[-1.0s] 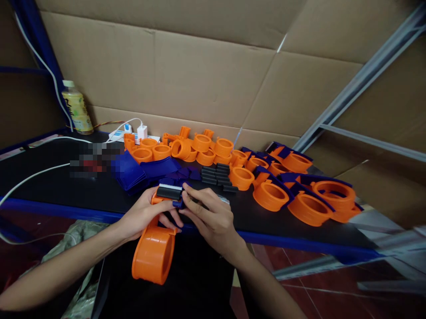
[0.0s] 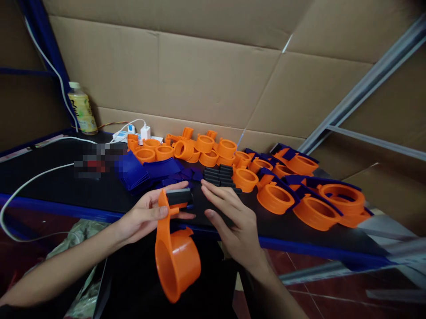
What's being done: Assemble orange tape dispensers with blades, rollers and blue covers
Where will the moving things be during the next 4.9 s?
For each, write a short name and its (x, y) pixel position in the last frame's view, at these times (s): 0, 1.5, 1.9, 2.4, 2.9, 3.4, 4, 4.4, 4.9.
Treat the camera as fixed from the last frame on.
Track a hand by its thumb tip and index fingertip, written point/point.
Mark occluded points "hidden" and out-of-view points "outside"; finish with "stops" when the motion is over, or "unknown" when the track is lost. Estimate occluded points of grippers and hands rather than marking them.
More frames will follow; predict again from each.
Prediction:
orange tape dispenser body: (174, 250) (164, 239) (169, 236) (168, 238) (174, 231) (176, 224) (179, 223) (182, 218) (184, 226)
small blue end cap: (190, 197) (148, 214) (157, 212) (160, 213) (156, 195) (156, 186) (158, 188) (158, 190) (160, 194)
curved blue cover: hidden hidden hidden (142, 168) (167, 147) (187, 189) (189, 194) (190, 196) (191, 197)
left hand: (170, 205)/(187, 184) (152, 214)/(175, 191) (163, 212)/(179, 195) (166, 214)/(183, 192) (160, 186)/(176, 185) (157, 177)/(175, 178) (167, 190)/(166, 185) (166, 193)/(160, 185) (168, 198)/(165, 183)
right hand: (209, 211)/(200, 192) (137, 164)/(157, 174) (137, 173)/(154, 178) (143, 168)/(153, 174) (183, 141)/(180, 140) (213, 202)/(209, 201) (214, 211)/(208, 210) (214, 215)/(207, 212) (214, 212)/(210, 213)

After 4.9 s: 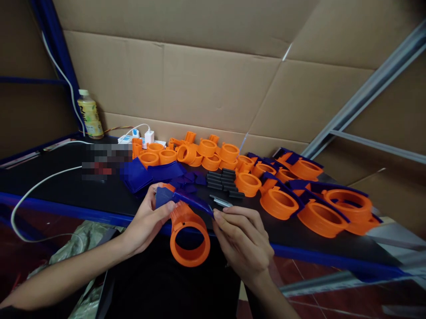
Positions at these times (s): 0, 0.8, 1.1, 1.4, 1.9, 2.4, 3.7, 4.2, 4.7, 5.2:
orange tape dispenser body: (187, 229) (188, 231) (187, 229) (176, 228) (180, 234) (177, 248) (282, 161) stops
small blue end cap: (164, 197) (165, 196) (164, 196) (158, 195) (168, 247) (164, 270) hidden hidden hidden hidden
curved blue cover: (194, 201) (196, 202) (195, 201) (189, 208) (198, 248) (195, 261) (283, 151) stops
orange tape dispenser body: (248, 183) (248, 183) (248, 183) (248, 183) (248, 183) (248, 183) (248, 183) (248, 182) (254, 180) (204, 205)
left hand: (172, 201)/(169, 187) (171, 198)/(170, 191) (172, 199)/(169, 191) (166, 198)/(162, 183) (178, 261)/(183, 201) (171, 297)/(186, 217) (193, 225)/(202, 229) (196, 228)/(202, 233) (196, 229)/(201, 235) (176, 201)/(190, 187)
right hand: (218, 216)/(213, 217) (219, 218)/(213, 218) (219, 216)/(214, 216) (204, 235)/(206, 229) (200, 229)/(201, 228) (199, 236)/(206, 240) (281, 154)/(290, 151) (253, 184)/(251, 180) (259, 182)/(258, 180) (232, 231)/(226, 227)

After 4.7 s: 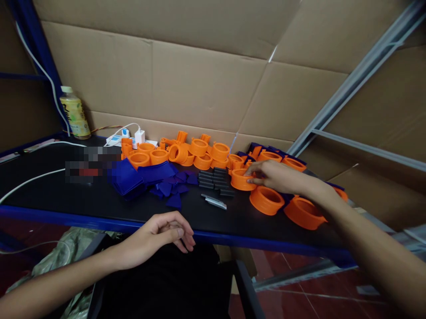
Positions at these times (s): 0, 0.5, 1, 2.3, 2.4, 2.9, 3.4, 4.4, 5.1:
orange tape dispenser body: (242, 178) (188, 208) (152, 247) (150, 251) (151, 252) (162, 254) (163, 254) (171, 250) (151, 250)
serrated metal blade: hidden hidden hidden (222, 197) (219, 196) (188, 198) (178, 195) (178, 191) (166, 188)
black roller: hidden hidden hidden hidden hidden hidden hidden (177, 199) (166, 194)
left hand: (187, 229)/(192, 235) (165, 202)/(181, 187) (157, 193)/(178, 200) (168, 197)/(178, 205) (171, 199)/(180, 205) (180, 211)/(184, 205) (177, 205)/(180, 202) (181, 208)/(181, 200) (166, 195)/(174, 201)
right hand: (248, 179)/(247, 178) (221, 230)/(215, 226) (216, 206)/(209, 198) (232, 202)/(228, 200) (228, 200)/(226, 199) (199, 202)/(196, 202) (207, 193)/(198, 183) (191, 204)/(187, 198) (198, 208)/(185, 203)

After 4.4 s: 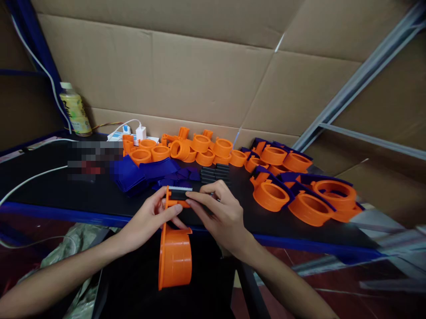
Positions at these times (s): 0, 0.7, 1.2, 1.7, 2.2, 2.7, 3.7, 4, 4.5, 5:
orange tape dispenser body: (174, 247) (155, 247) (148, 238) (152, 240) (155, 242) (156, 247) (159, 247) (156, 251) (150, 260) (151, 264)
serrated metal blade: (180, 188) (168, 185) (156, 179) (164, 181) (165, 183) (165, 186) (165, 187) (168, 190) (169, 193) (171, 199)
black roller: (180, 196) (169, 191) (160, 186) (166, 188) (168, 190) (169, 192) (169, 194) (171, 197) (167, 200) (170, 206)
small blue end cap: hidden hidden hidden (194, 205) (191, 194) (185, 200) (179, 197) (181, 201) (180, 207) (180, 215)
left hand: (184, 205)/(184, 196) (168, 191)/(177, 197) (156, 181)/(175, 196) (163, 183)/(174, 196) (167, 185)/(176, 199) (167, 190)/(171, 199) (169, 192)/(170, 192) (171, 194)/(175, 195) (175, 210)/(177, 205) (178, 213)/(179, 205)
right hand: (194, 200)/(190, 194) (202, 204)/(188, 200) (181, 212)/(180, 205) (193, 213)/(190, 206) (191, 205)/(190, 188) (182, 210)/(184, 191) (182, 211)/(179, 181) (186, 211)/(179, 187) (186, 217)/(180, 193) (185, 222)/(182, 201)

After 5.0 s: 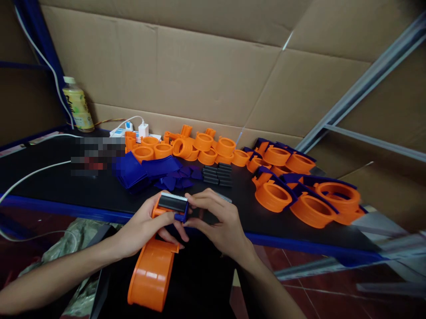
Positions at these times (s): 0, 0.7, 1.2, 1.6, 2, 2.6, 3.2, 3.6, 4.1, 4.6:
orange tape dispenser body: (153, 261) (176, 249) (182, 228) (160, 256) (155, 252) (165, 223) (174, 216) (175, 218) (169, 227) (164, 249)
serrated metal blade: (174, 197) hidden hidden (166, 195) (168, 189) hidden hidden hidden (153, 213) (148, 242)
black roller: (172, 204) (170, 195) hidden hidden hidden hidden hidden hidden hidden hidden
small blue end cap: (182, 214) (181, 197) (163, 204) (146, 211) (153, 202) (144, 185) (147, 182) (146, 189) (154, 242) (146, 280)
curved blue cover: hidden hidden hidden hidden (137, 170) (169, 151) (180, 187) (181, 193) (193, 243) (186, 263)
left hand: (180, 211)/(181, 203) (166, 208)/(177, 191) (147, 173)/(176, 173) (133, 207)/(184, 205) (148, 192)/(188, 221) (143, 176)/(169, 182) (151, 175)/(175, 170) (158, 185)/(164, 174) (166, 257)/(175, 201) (160, 314)/(182, 221)
right hand: (187, 221)/(185, 200) (183, 270)/(181, 235) (191, 205)/(189, 212) (149, 157)/(164, 170) (132, 163)/(151, 170) (191, 155)/(191, 154) (210, 202)/(205, 204) (208, 212)/(204, 215) (189, 223)/(189, 211) (188, 237)/(197, 233)

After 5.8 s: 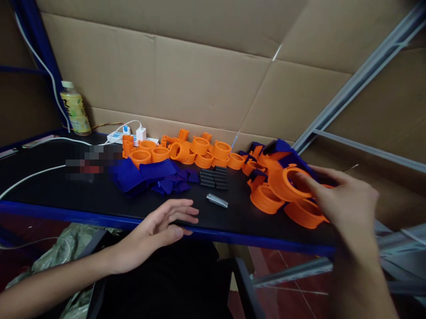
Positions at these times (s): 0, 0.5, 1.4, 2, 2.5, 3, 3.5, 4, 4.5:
orange tape dispenser body: (287, 179) (292, 185) stops
curved blue cover: (295, 157) (293, 170) (296, 173) stops
orange tape dispenser body: (235, 161) (235, 161) (236, 161) (243, 135) (176, 229) (156, 257) (152, 249) (154, 249) (156, 250)
left hand: (182, 228)/(194, 202) (189, 232)/(199, 230) (191, 237)/(199, 241) (191, 236)/(199, 240) (166, 196)/(178, 186) (174, 199)/(182, 200) (175, 197)/(181, 200) stops
right hand: (298, 172)/(308, 169) (295, 175)/(302, 175) (230, 153)/(232, 150) (249, 141)/(254, 139) (194, 245)/(192, 245) (235, 174)/(230, 167) (221, 185)/(218, 186) (235, 206)/(230, 206) (226, 199)/(233, 202)

